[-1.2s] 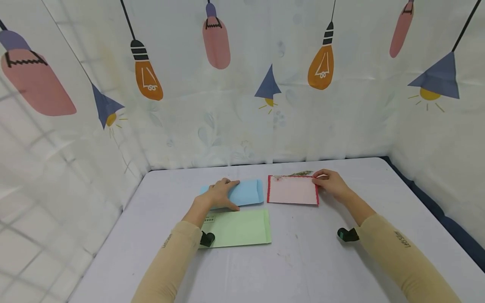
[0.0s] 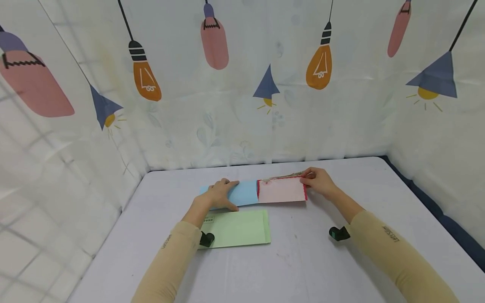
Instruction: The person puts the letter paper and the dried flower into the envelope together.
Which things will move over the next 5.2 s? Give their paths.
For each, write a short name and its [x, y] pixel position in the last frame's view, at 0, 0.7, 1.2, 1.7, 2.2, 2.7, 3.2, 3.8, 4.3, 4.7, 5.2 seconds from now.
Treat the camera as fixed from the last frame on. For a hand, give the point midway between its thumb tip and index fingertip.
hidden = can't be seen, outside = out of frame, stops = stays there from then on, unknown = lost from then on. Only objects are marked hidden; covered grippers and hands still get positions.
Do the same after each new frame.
pink letter paper with red border: [281, 190] [276, 191] [273, 191] [271, 191] [269, 190] [268, 190] [265, 191] [263, 192] [261, 192] stops
right hand: [295, 180] [290, 179] [283, 181] [278, 184] [274, 188] [272, 189] [268, 190] [265, 190] [261, 190] [258, 190] [253, 191]

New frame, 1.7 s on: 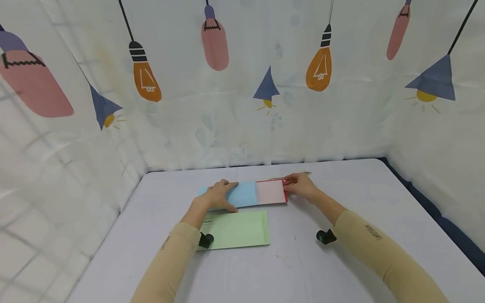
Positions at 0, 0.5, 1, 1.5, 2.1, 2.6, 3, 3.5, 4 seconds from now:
pink letter paper with red border: [271, 192] [268, 192] [267, 192] [265, 192] [263, 193] [260, 193] [260, 194] [259, 194] hidden
right hand: [277, 185] [274, 189] [271, 190] [267, 192] [264, 191] [260, 191] [258, 191] [253, 192] [249, 192]

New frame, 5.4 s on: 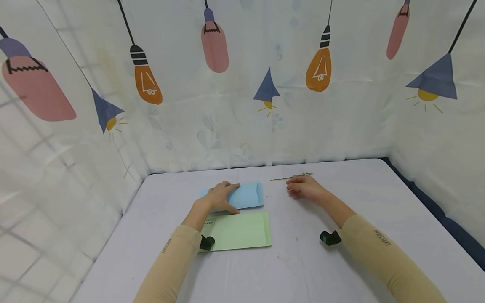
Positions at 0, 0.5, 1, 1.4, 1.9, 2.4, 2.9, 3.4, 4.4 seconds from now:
dried flower sprig: [293, 176] [293, 178] [296, 176] [296, 177] [293, 177] [293, 177] [295, 177] [291, 177] [282, 188]
right hand: [282, 186] [293, 181] [298, 176] [298, 178] [298, 180] [299, 181] [301, 181] [298, 180] [289, 187]

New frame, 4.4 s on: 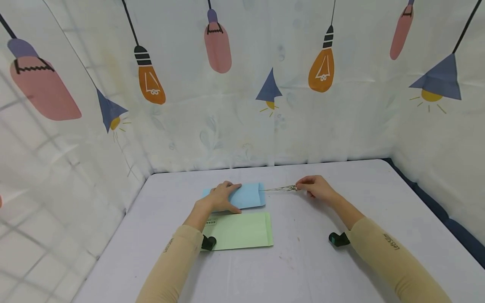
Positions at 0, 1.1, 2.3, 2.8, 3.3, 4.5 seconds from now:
dried flower sprig: [284, 189] [271, 194] [265, 196] [265, 194] [266, 194] hidden
right hand: [291, 187] [275, 192] [265, 194] stops

